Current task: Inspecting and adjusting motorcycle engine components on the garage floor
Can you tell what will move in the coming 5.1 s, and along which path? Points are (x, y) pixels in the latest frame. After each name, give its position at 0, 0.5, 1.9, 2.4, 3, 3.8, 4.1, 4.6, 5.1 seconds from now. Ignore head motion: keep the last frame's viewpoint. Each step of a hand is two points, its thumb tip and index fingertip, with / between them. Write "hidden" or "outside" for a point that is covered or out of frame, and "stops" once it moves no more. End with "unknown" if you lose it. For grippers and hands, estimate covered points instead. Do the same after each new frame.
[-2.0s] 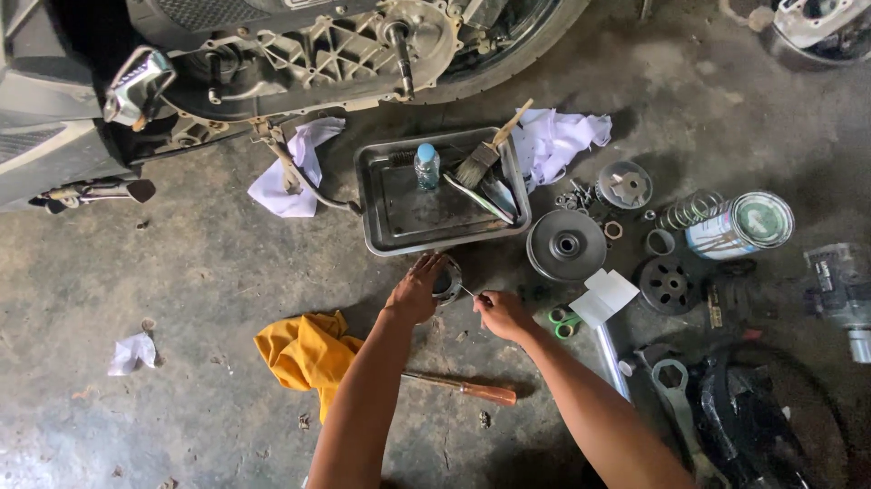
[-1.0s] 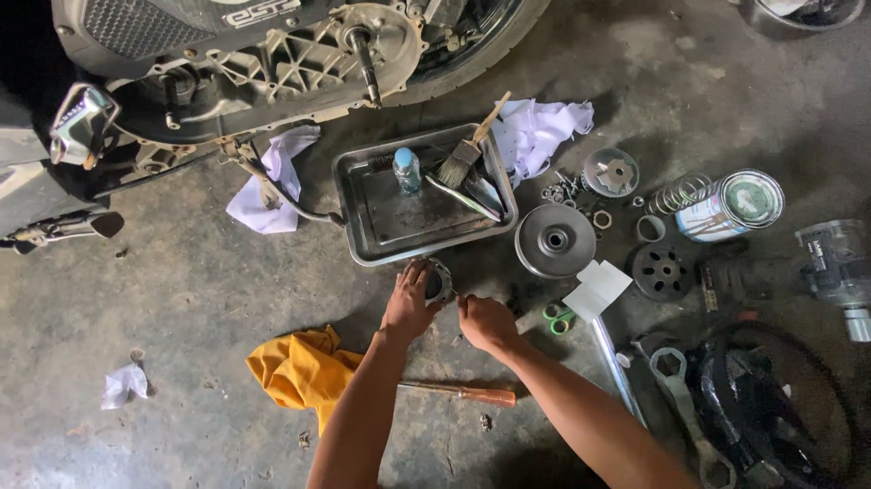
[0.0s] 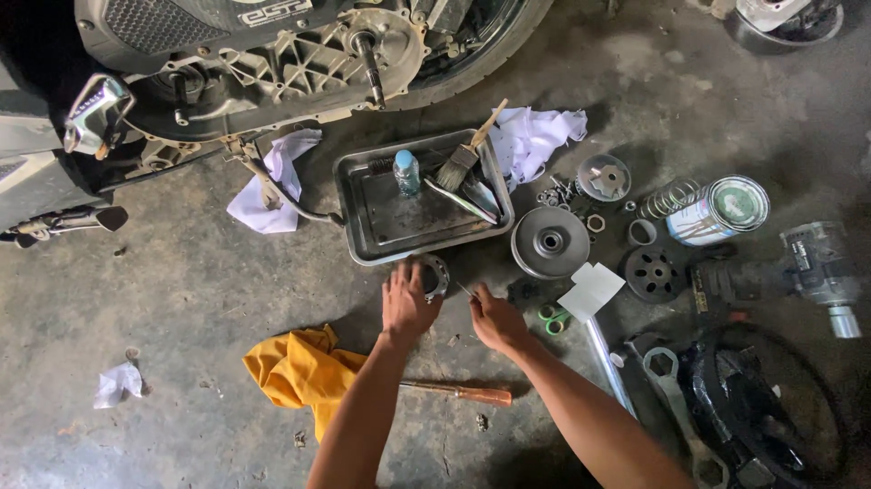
small thin screwdriver: (468, 292) (464, 289) (451, 299) (451, 301) (467, 288) (454, 290) (454, 296) stops
left hand: (440, 303)/(424, 261) (437, 313)/(414, 264) (439, 310)/(426, 259) (436, 313)/(427, 263) (440, 314)/(416, 264) (436, 312)/(414, 264) (430, 317)/(418, 261) stops
right hand: (471, 303)/(475, 303) (470, 301)/(465, 297) (452, 303)/(464, 318) (453, 306)/(461, 313) (472, 301)/(477, 304) (459, 301)/(459, 305) (459, 307)/(460, 310) (460, 316)/(460, 301) (455, 314)/(458, 308)

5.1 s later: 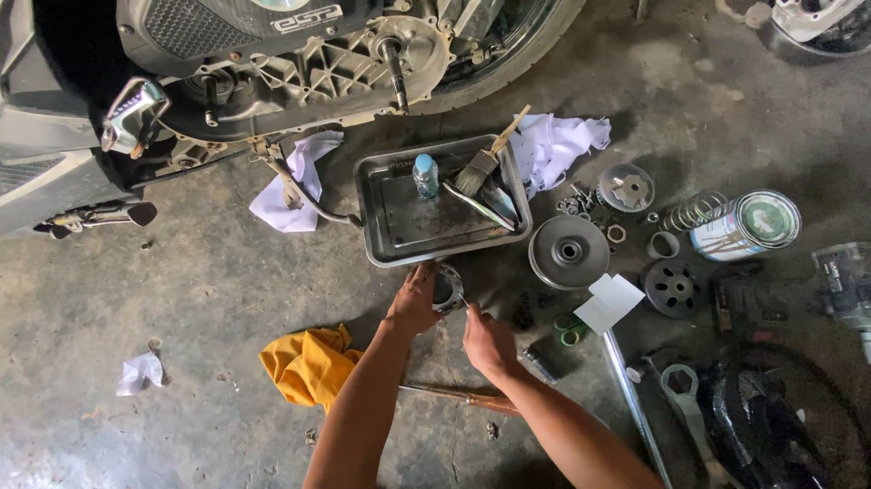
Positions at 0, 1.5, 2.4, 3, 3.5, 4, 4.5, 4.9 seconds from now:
right hand: (468, 318)/(472, 312) (467, 310)/(481, 335) (465, 311)/(478, 337) (468, 314)/(478, 334) (459, 320)/(472, 347) (471, 313)/(487, 333) (469, 316)/(490, 336) (461, 317)/(482, 335)

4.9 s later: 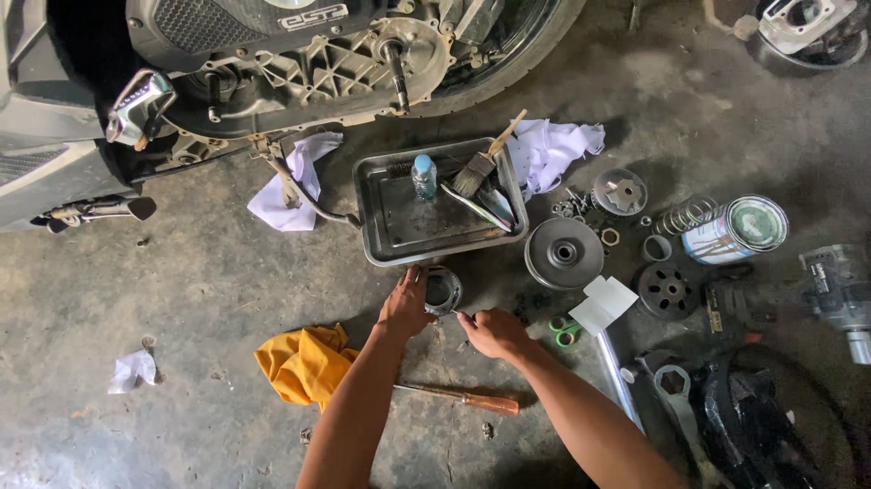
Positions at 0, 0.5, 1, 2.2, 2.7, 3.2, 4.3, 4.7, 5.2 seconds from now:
small thin screwdriver: (459, 314) (455, 312) (453, 312) (465, 294) (457, 302) (457, 301) (473, 275) (480, 281) (472, 279)
thin metal ring plate: (438, 291) (439, 290) (440, 289) (439, 289) (433, 288) (434, 287) (438, 282) (441, 274) (428, 273)
left hand: (435, 322)/(424, 268) (436, 322)/(426, 266) (438, 322)/(427, 266) (448, 316)/(424, 274) (422, 308)/(432, 269) (437, 312)/(420, 266) (441, 310)/(429, 256) (417, 285)/(413, 272) (413, 280)/(408, 270)
right hand: (460, 317)/(480, 335) (455, 318)/(477, 340) (455, 317)/(475, 340) (471, 307)/(470, 305) (463, 313)/(461, 317) (462, 312)/(458, 312) (459, 291)/(461, 301) (465, 289)/(466, 293) (457, 287)/(456, 293)

